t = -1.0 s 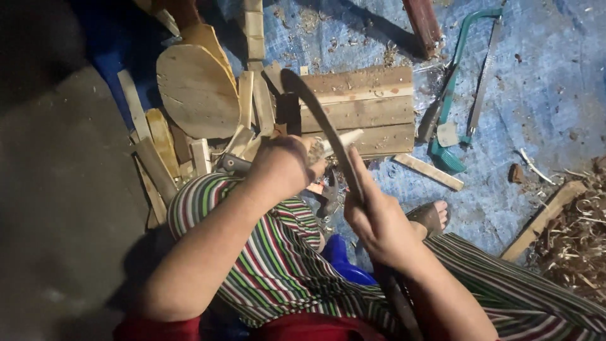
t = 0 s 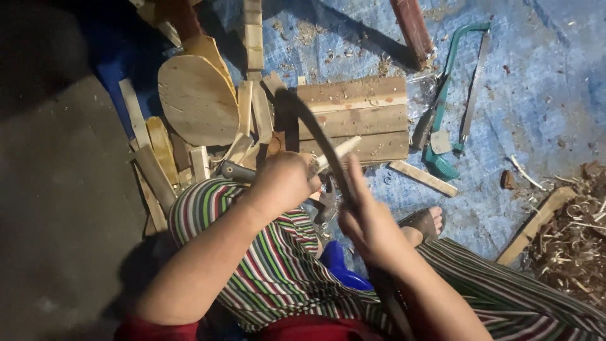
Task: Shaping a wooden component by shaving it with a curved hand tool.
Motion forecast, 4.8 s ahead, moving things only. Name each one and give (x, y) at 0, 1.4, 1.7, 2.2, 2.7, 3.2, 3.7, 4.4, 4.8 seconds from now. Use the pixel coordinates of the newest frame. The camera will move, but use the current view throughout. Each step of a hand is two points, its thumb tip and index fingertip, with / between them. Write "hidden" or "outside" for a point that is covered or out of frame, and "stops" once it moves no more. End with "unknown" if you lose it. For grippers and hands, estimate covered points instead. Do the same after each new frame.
pale wooden slat: (324, 160) (319, 161) (316, 159) (308, 166) (310, 247) (300, 227) (276, 224) stops
curved long-handled billhook knife: (348, 194) (342, 204) (365, 202) (385, 194) (356, 212) (356, 201) (335, 227) (336, 217) (345, 211)
left hand: (313, 180)/(303, 176) (304, 175)/(292, 183) (312, 173)/(304, 164) (297, 116)/(295, 128) (354, 158)/(350, 163) (338, 180)/(340, 186) (311, 185)/(316, 195) (311, 185)/(317, 193) (315, 183)/(322, 184)
right hand: (349, 213)/(356, 159) (336, 207)/(349, 161) (349, 188)/(365, 154) (371, 191)/(365, 181) (357, 216)/(358, 169) (347, 209)/(380, 162) (329, 222)/(371, 168) (326, 214)/(369, 164) (334, 212)/(372, 166)

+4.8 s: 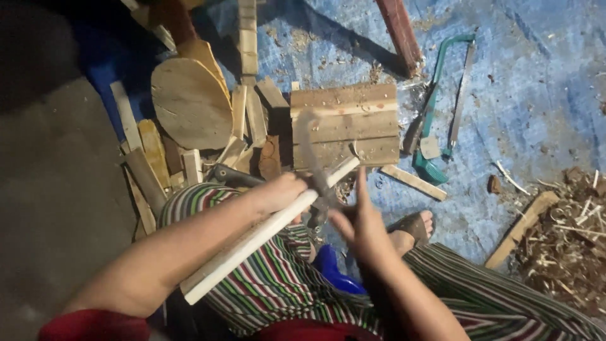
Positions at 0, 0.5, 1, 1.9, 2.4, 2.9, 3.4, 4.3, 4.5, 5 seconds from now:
pale wooden slat: (271, 225) (264, 222) (259, 227) (261, 228) (264, 223) (255, 224) (260, 227) (276, 217) (268, 224) (270, 186)
curved long-handled billhook knife: (339, 213) (331, 223) (338, 216) (337, 211) (343, 210) (332, 215) (351, 206) (336, 213) (364, 197) (350, 204)
left hand: (309, 186)/(316, 187) (303, 184)/(309, 191) (306, 184)/(303, 194) (303, 186)/(308, 191) (310, 188)/(311, 190) (302, 181)/(308, 180) (305, 190)/(308, 193) (309, 176)/(308, 195) (310, 177)/(308, 200) (290, 140)/(306, 145)
right hand: (328, 214)/(365, 169) (322, 227)/(355, 173) (325, 211)/(357, 169) (322, 212)/(349, 169) (325, 205)/(353, 159) (324, 207)/(352, 169) (337, 188)/(363, 167) (331, 206)/(361, 164) (350, 186)/(378, 158) (337, 190)/(362, 159)

